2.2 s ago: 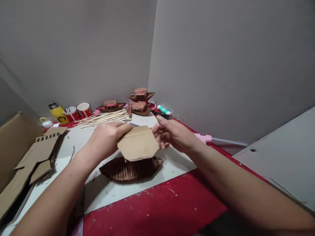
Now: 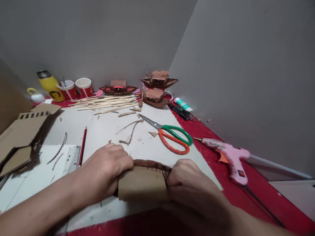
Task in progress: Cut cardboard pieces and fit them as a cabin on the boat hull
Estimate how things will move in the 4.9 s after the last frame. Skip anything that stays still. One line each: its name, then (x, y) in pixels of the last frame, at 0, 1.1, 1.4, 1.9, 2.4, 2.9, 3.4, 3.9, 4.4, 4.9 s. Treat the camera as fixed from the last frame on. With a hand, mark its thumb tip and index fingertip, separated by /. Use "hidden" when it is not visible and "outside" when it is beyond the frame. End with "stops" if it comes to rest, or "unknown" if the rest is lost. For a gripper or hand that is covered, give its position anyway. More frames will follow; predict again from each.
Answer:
printed cardboard piece: (143, 184) (141, 173) (139, 175) (139, 177) (140, 166) (141, 166) (145, 171) (142, 181) (137, 181) (138, 177)
brown cardboard boat hull: (145, 170) (139, 186) (137, 189) (130, 191) (133, 182) (137, 187) (142, 194) (138, 205) (139, 205) (142, 203)
left hand: (125, 169)/(129, 177) (123, 163)/(132, 163) (122, 169)/(133, 167) (113, 175)/(126, 175) (117, 175)/(130, 164) (124, 177)/(132, 142) (130, 194)/(137, 149) (149, 158)/(152, 147) (145, 161)/(138, 157) (144, 159)/(139, 159)
right hand: (164, 195)/(170, 203) (158, 189)/(165, 193) (154, 199)/(163, 195) (154, 194)/(158, 187) (157, 173)/(153, 167) (157, 188)/(155, 171) (156, 199)/(154, 166) (156, 207)/(146, 164) (153, 210)/(144, 164) (152, 209)/(144, 162)

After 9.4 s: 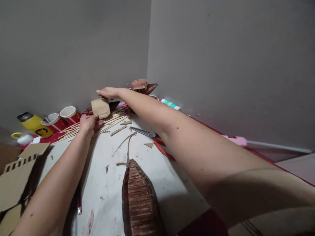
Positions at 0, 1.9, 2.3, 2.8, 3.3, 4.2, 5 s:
printed cardboard piece: (100, 108) outside outside (15, 230) outside outside outside
green and orange scissors: (154, 137) (153, 135) (151, 134) (163, 127) (135, 164) (150, 175) (154, 177)
right hand: (96, 92)/(100, 98) (174, 148)/(173, 144) (174, 153)/(167, 144) (173, 164)/(172, 155) outside/(159, 208) outside outside

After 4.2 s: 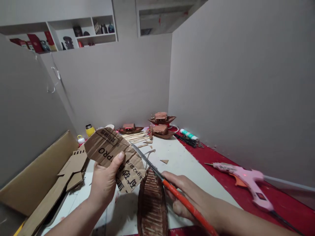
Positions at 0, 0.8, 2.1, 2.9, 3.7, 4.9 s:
printed cardboard piece: (115, 159) (117, 161) (123, 169) (131, 182) (136, 188) (133, 166)
green and orange scissors: (165, 182) (169, 186) (168, 187) (168, 187) (167, 185) (174, 160)
left hand: (123, 153)/(116, 145) (124, 154)/(118, 145) (123, 152)/(119, 143) (130, 157)/(127, 151) (135, 160)/(137, 160) (132, 160)/(133, 154)
right hand: (166, 207)/(169, 196) (163, 197)/(171, 200) (162, 197)/(174, 200) (161, 199)/(173, 201) (159, 194)/(172, 197) (175, 161)/(183, 164)

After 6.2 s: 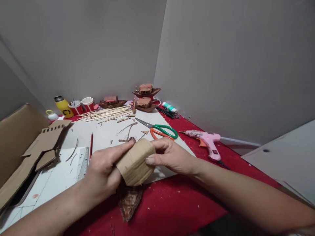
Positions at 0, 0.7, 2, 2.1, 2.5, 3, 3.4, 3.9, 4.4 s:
printed cardboard piece: (136, 162) (146, 166) (143, 172) (142, 177) (143, 169) (145, 186) (143, 179) (141, 176) (143, 169)
left hand: (125, 159)/(138, 144) (130, 177)/(149, 158) (140, 155)/(141, 164) (141, 156)/(140, 168) (136, 157)/(135, 164) (142, 162)/(139, 175) (137, 154)/(136, 164) (141, 162)/(135, 179) (142, 156)/(138, 173)
right hand: (148, 162)/(141, 159) (153, 170)/(146, 172) (146, 155)/(147, 158) (144, 158)/(144, 160) (146, 155)/(145, 160) (148, 160)/(161, 168) (145, 160)/(154, 165) (145, 168)/(149, 170) (143, 160)/(145, 162)

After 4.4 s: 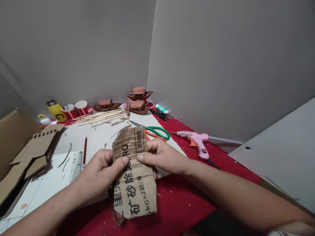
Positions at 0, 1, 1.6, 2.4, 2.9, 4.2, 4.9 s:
printed cardboard piece: (134, 172) (132, 155) (131, 150) (138, 148) (137, 151) (137, 178) (142, 191)
left hand: (132, 159)/(129, 176) (135, 159)/(142, 166) (129, 157)/(129, 168) (129, 158)/(125, 170) (128, 165)/(122, 179) (129, 160)/(128, 172) (132, 158)/(132, 174)
right hand: (134, 163)/(136, 165) (136, 162)/(141, 164) (133, 162)/(141, 169) (136, 157)/(142, 165) (137, 163)/(143, 167) (138, 160)/(146, 168) (142, 163)/(130, 161)

